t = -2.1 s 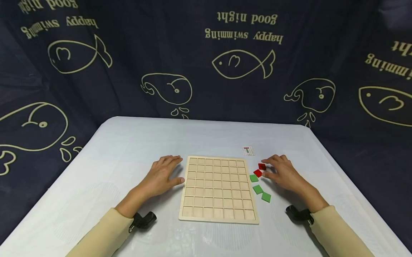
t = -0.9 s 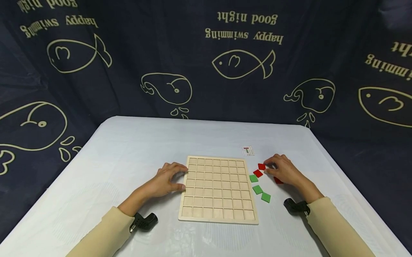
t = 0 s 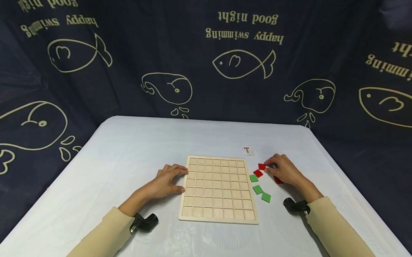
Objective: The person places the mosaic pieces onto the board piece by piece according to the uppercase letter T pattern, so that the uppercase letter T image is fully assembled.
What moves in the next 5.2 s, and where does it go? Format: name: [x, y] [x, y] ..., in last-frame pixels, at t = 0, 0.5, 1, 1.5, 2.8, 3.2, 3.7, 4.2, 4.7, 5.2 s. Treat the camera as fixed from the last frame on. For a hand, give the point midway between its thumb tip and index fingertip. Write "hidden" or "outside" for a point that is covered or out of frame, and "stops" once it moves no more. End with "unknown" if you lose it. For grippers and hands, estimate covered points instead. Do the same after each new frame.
red square mosaic tile: [262, 166] [262, 165] [254, 163] [238, 163] [210, 167] stops
right hand: [267, 168] [267, 167] [259, 165] [243, 165] [213, 169] [213, 169] [212, 170] [212, 171] [212, 170] [218, 167]

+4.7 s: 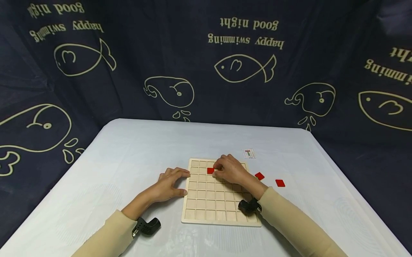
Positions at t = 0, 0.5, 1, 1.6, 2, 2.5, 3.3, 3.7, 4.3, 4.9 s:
right hand: [214, 173] [219, 170] [234, 167] [252, 169] [259, 174] [261, 177] [265, 179] [265, 179] [265, 178] [260, 176]

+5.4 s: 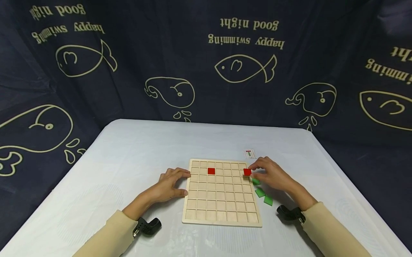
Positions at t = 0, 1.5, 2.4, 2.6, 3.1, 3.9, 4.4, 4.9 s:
red square mosaic tile: [247, 172] [224, 170] [220, 171] stops
right hand: [251, 174] [227, 171] [223, 173] [222, 173] [222, 173] [222, 174] [229, 172] [244, 170]

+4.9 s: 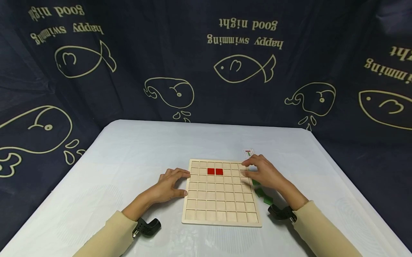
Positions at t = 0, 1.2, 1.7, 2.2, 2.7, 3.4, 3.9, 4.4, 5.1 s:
red square mosaic tile: [281, 183] [281, 183] [280, 183] [280, 183] [280, 183] [280, 182] [277, 180] [258, 174] [239, 170]
right hand: [244, 170] [278, 181] [282, 184] [282, 185] [284, 184] [284, 185] [280, 182] [260, 177] [241, 172]

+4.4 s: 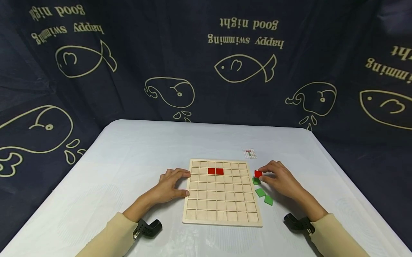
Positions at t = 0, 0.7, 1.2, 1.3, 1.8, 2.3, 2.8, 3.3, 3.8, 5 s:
red square mosaic tile: [258, 173] [239, 170] [231, 168] [230, 169] [228, 170] stops
right hand: [261, 176] [241, 171] [233, 170] [232, 170] [229, 172] [229, 174] [229, 174] [233, 171] [247, 172] [259, 182]

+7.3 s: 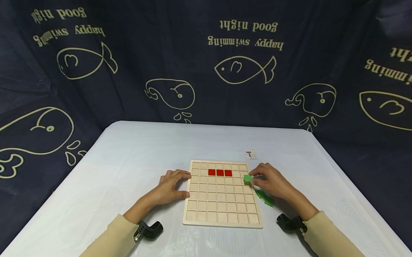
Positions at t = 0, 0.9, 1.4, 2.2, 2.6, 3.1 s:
green square mosaic tile: [248, 178] [231, 177] [224, 176] [221, 179] stops
right hand: [251, 180] [234, 179] [226, 178] [223, 180] stops

